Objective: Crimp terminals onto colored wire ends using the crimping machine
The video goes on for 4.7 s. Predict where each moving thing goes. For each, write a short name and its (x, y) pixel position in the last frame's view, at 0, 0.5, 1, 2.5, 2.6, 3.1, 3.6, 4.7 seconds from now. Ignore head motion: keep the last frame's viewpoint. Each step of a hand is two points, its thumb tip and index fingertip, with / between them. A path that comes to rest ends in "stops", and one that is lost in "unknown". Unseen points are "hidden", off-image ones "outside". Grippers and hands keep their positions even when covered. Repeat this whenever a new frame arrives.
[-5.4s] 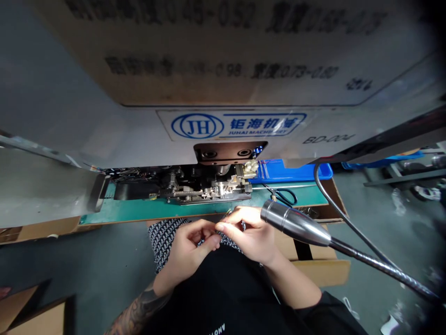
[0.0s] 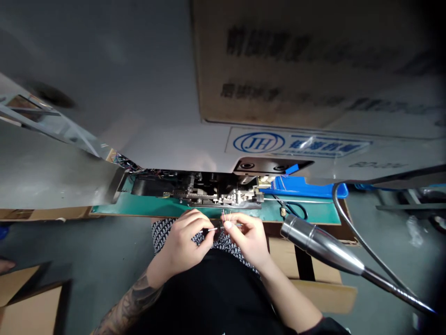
short multicolored wire harness: (217, 227) (218, 224) (219, 223) (225, 211) (225, 211) (221, 212) stops
left hand: (211, 227)/(213, 233) (210, 224)/(213, 229) (211, 225)/(213, 228) (218, 213)/(222, 217) (218, 212)/(222, 216) (215, 215)/(219, 219) (220, 216)/(218, 222) (216, 216)/(218, 221)
right hand: (223, 221)/(220, 223) (223, 218)/(221, 220) (223, 221)/(224, 225) (231, 202)/(231, 216) (230, 201)/(231, 217) (225, 207)/(223, 214) stops

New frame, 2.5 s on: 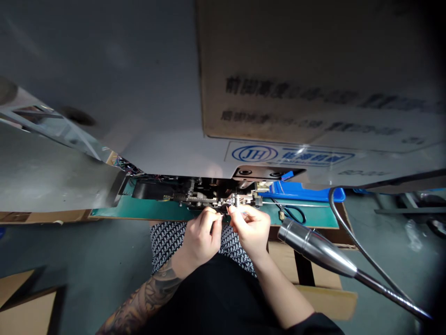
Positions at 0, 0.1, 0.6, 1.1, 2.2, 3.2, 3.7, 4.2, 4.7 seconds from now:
right hand: (230, 205)/(230, 220) (229, 205)/(230, 220) (224, 211)/(222, 218) (226, 214)/(224, 218) (224, 211)/(223, 221) (230, 206)/(228, 216) stops

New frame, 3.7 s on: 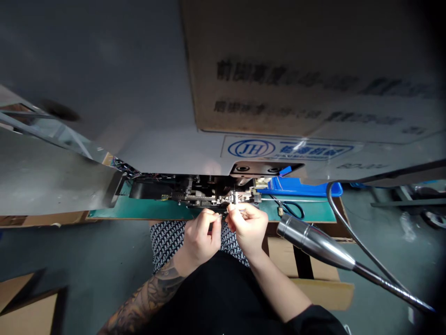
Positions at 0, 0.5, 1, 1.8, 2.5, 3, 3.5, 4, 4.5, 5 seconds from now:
right hand: (228, 203)/(229, 216) (226, 204)/(225, 212) (227, 206)/(228, 221) (228, 205)/(231, 221) (222, 211)/(221, 218) (225, 218)/(222, 218) (233, 206)/(231, 208) (230, 204)/(228, 207) (230, 202)/(230, 206) (227, 215)/(227, 215)

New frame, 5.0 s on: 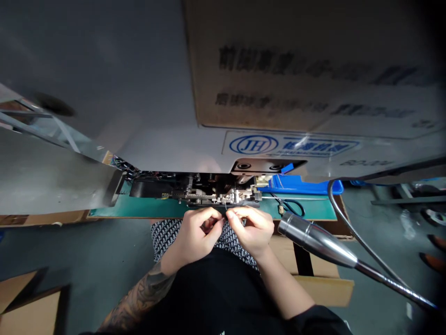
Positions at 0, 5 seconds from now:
left hand: (221, 220)/(221, 226) (184, 244)/(183, 247)
right hand: (227, 213)/(227, 213) (301, 170)/(300, 174)

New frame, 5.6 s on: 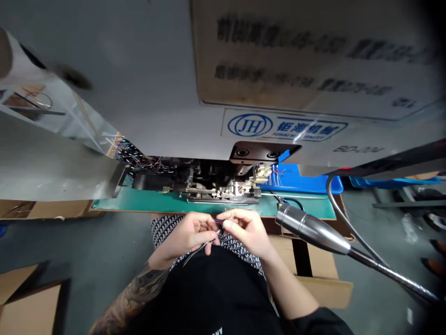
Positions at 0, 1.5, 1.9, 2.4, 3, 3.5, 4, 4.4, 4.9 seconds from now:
short multicolored wire harness: (215, 233) (217, 208) (216, 215) (216, 211) (217, 210) (216, 209) (216, 213) (217, 208) (217, 208)
left hand: (220, 236)/(217, 235) (214, 212)/(214, 212) (212, 215)/(214, 215) (210, 213)/(213, 211) stops
right hand: (220, 221)/(219, 221) (227, 193)/(227, 209) (221, 201)/(222, 215) (226, 201)/(226, 212) (228, 195)/(228, 209) (225, 195)/(224, 205) (223, 206)/(226, 215) (229, 195)/(229, 209) (227, 195)/(228, 209)

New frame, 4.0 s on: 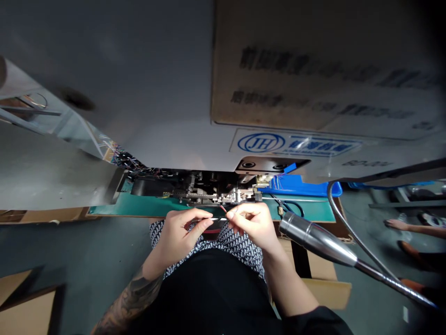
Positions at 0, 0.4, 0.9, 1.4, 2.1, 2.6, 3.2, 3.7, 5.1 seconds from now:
left hand: (210, 218)/(213, 218) (213, 216)/(215, 215) (212, 217)/(213, 216) (210, 220)/(212, 219) (214, 217)/(215, 215) (212, 216)/(213, 213) (212, 224)/(212, 223) (215, 219)/(214, 215) (211, 229)/(212, 229)
right hand: (225, 211)/(227, 221) (230, 200)/(231, 215) (228, 200)/(229, 214) (225, 214)/(223, 221) (230, 200)/(232, 216) (229, 201)/(229, 214) (224, 221)/(226, 227) (231, 205)/(230, 214) (234, 229)/(226, 225)

